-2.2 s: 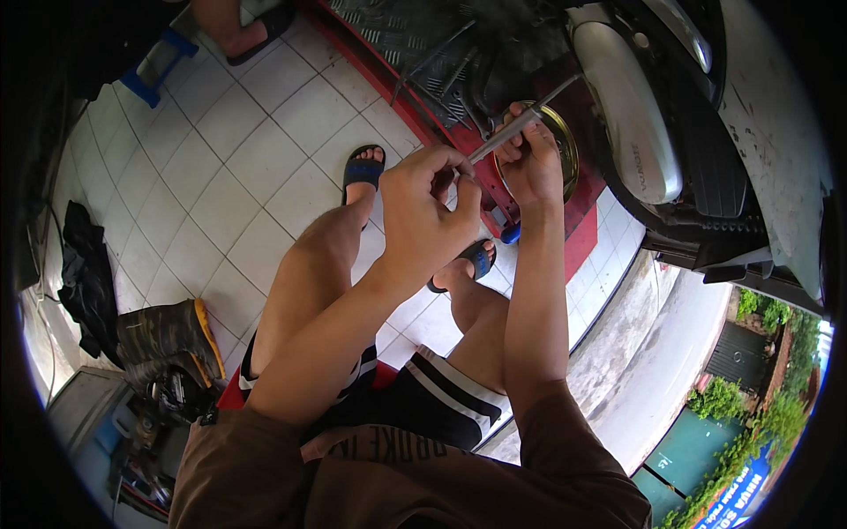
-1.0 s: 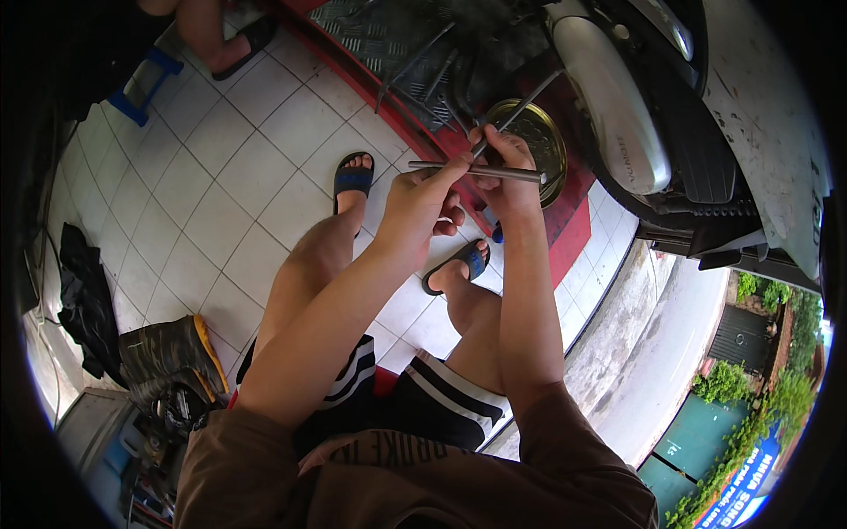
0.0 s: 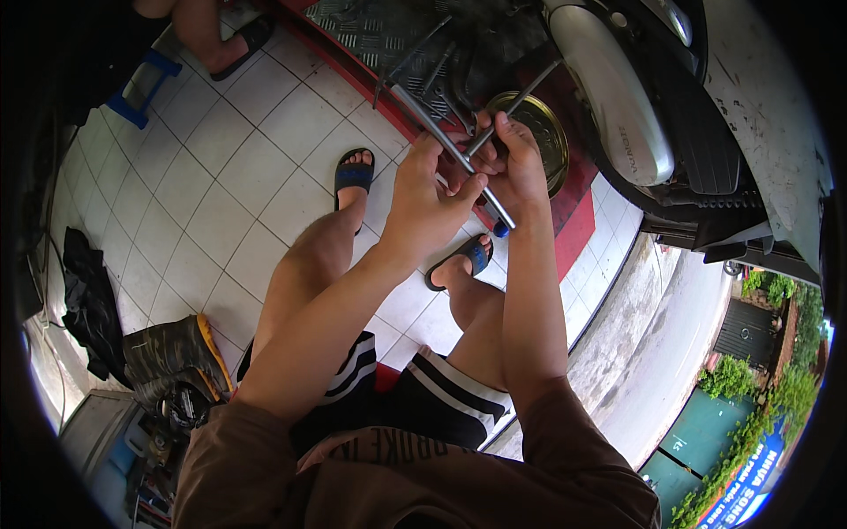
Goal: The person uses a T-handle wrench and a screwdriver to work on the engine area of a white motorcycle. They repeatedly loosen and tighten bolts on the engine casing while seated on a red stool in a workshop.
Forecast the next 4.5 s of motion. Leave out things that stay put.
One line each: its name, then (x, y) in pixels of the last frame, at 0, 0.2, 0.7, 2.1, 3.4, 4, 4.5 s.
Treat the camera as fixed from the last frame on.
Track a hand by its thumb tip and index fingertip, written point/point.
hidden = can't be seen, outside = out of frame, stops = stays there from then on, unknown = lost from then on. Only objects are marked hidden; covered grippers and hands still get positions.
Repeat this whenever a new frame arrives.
steel T-handle wrench: (507, 111) (509, 109) (488, 122) (485, 248) (554, 188) (540, 189) (547, 195)
small metal bolt: hidden hidden (397, 196) hidden (479, 120) (504, 125) (502, 132)
left hand: (485, 177)/(468, 153) (469, 179)/(463, 146) (462, 169)/(458, 172) (493, 179)/(478, 167) (483, 122)/(486, 125) (504, 126)/(505, 130) (512, 135)/(512, 136)
right hand: (502, 111)/(479, 123) (502, 110)/(480, 124) (467, 131)/(459, 144) (503, 260)/(507, 259) (559, 225)/(561, 245) (560, 228)/(571, 255) (565, 234)/(574, 262)

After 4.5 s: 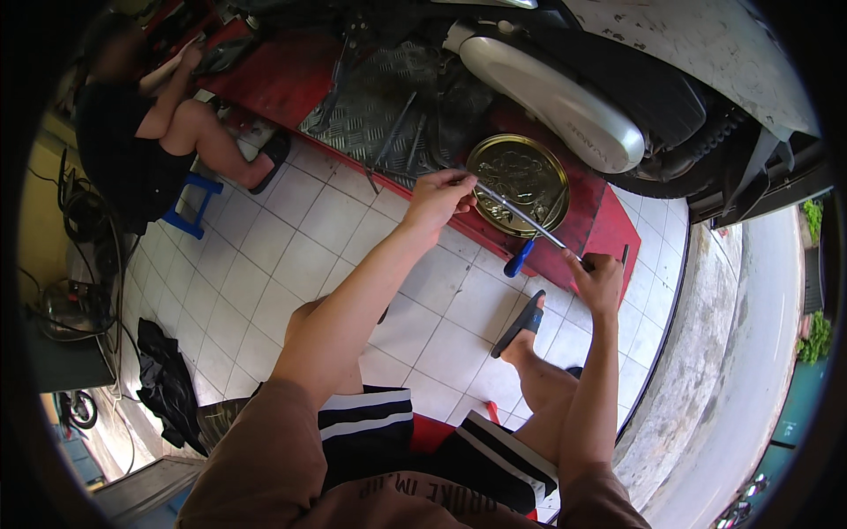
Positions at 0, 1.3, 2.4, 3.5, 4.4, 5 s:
steel T-handle wrench: (529, 221) (519, 217) (475, 244) (496, 191) (524, 247) (464, 130)
small metal bolt: (464, 180) (448, 166) (465, 136) hidden hidden hidden
left hand: (472, 179)/(477, 179) (458, 169)/(461, 173) (476, 186)/(463, 153) (479, 92)/(476, 79) (478, 80)/(474, 65) (453, 72)/(456, 74)
right hand: (566, 253)/(588, 277) (554, 248)/(575, 273) (473, 285)/(472, 312) (475, 163)/(464, 189) (468, 162)/(462, 179) (438, 128)/(424, 147)

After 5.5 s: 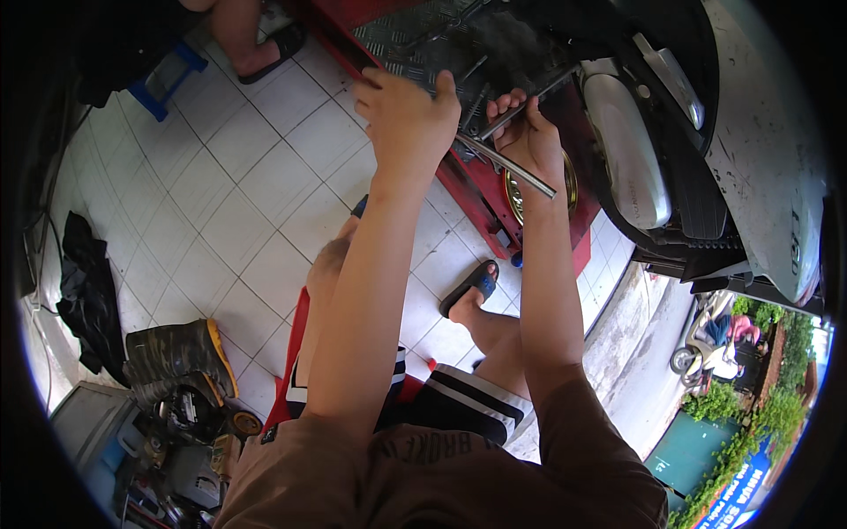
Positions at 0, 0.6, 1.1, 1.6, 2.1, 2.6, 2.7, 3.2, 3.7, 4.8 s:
steel T-handle wrench: (516, 110) (517, 108) (538, 108) (522, 101) (530, 100) (536, 103) (538, 104) (548, 102) (537, 100) (540, 106)
left hand: (439, 80)/(374, 74) (450, 114)/(456, 115) (499, 212)/(506, 198) (473, 144)/(447, 110) (466, 175)/(454, 158) (482, 171)/(459, 170) (474, 143)/(455, 119) (496, 172)/(498, 125) (476, 179)/(468, 147) (489, 169)/(482, 114)
right hand: (538, 94)/(520, 98) (492, 157)/(467, 137) (490, 138)/(467, 142) (473, 122)/(460, 130) (489, 118)/(473, 122) (498, 118)/(483, 118) (500, 116)/(484, 116) (506, 113)/(490, 112) (511, 110)/(495, 107) (517, 111)/(502, 107)

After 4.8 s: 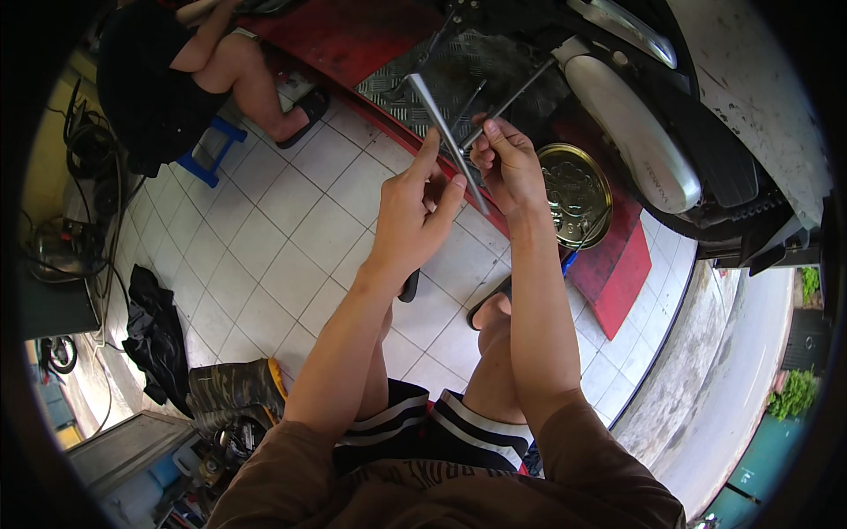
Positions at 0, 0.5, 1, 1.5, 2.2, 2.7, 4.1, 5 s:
steel T-handle wrench: (503, 108) (504, 106) (504, 108) (496, 107) (495, 108) (502, 118) (496, 178) (538, 285)
left hand: (461, 182)/(444, 133) (477, 210)/(479, 157) (483, 211)/(492, 170) (421, 145)/(462, 183) (437, 148)/(463, 159) (456, 160)/(469, 167) (512, 192)/(522, 194) (577, 296)/(580, 293)
right hand: (488, 122)/(476, 122) (488, 120)/(475, 121) (494, 120)/(481, 120) (481, 121)/(469, 119) (478, 127)/(468, 127) (472, 148)/(466, 154) (519, 261)/(512, 260) (509, 292)/(506, 284)

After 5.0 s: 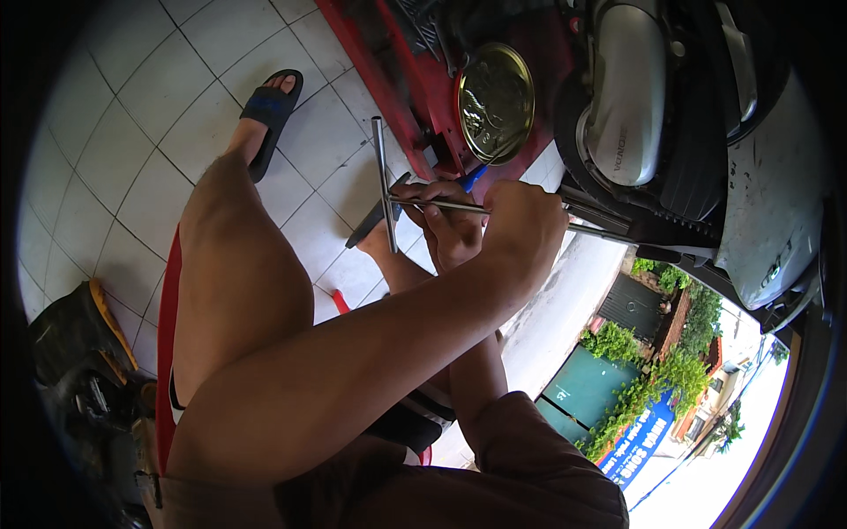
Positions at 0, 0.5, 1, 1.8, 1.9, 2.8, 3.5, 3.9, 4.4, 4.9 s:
steel T-handle wrench: (470, 208) (466, 195) (463, 197) (537, 149) (543, 154) (469, 141) (488, 201) (508, 196) (500, 155) (478, 71)
left hand: (516, 235)/(520, 233) (505, 220)/(501, 185) (493, 234)/(493, 217) (527, 156)/(526, 162) (533, 153)/(533, 161) (494, 140)/(487, 146) (496, 205)/(494, 204) (481, 214)/(475, 196) (479, 242)/(470, 234) (448, 159)/(443, 144)
right hand: (427, 207)/(425, 195) (434, 221)/(431, 204) (425, 203)/(417, 184) (480, 205)/(469, 194) (510, 205)/(484, 199) (469, 175)/(468, 168) (488, 224)/(487, 221) (509, 219)/(502, 219) (500, 174)/(488, 163) (491, 104)/(481, 80)

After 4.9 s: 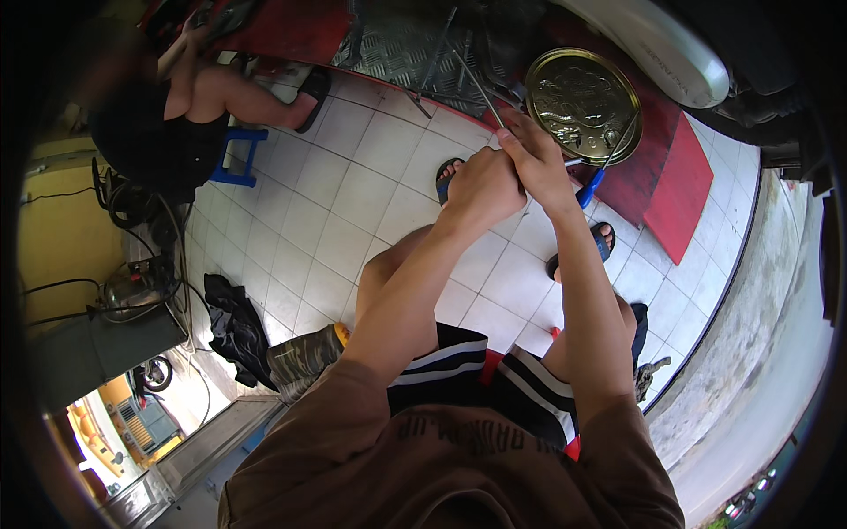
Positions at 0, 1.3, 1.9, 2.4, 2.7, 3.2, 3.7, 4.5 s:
steel T-handle wrench: (494, 110) (454, 82) (444, 84) stops
blue-handled screwdriver: (605, 167) (605, 167) (610, 165) (643, 211) (640, 202) (647, 213) (609, 190) (605, 192)
small dark screw: hidden hidden hidden hidden hidden (604, 128) (554, 93) (562, 85)
left hand: (514, 186)/(511, 176) (447, 74)/(446, 70) (587, 205)/(573, 194) (626, 210)/(628, 201) (596, 139)/(598, 137) (603, 139)/(603, 139) (552, 91)/(554, 89) (557, 87)/(561, 83)
right hand: (502, 131)/(507, 112) (546, 131)/(525, 134) (645, 158)/(632, 157) (664, 237)/(658, 233) (662, 232)/(656, 229) (664, 230)/(656, 245) (623, 197)/(628, 220) (614, 200)/(617, 224)

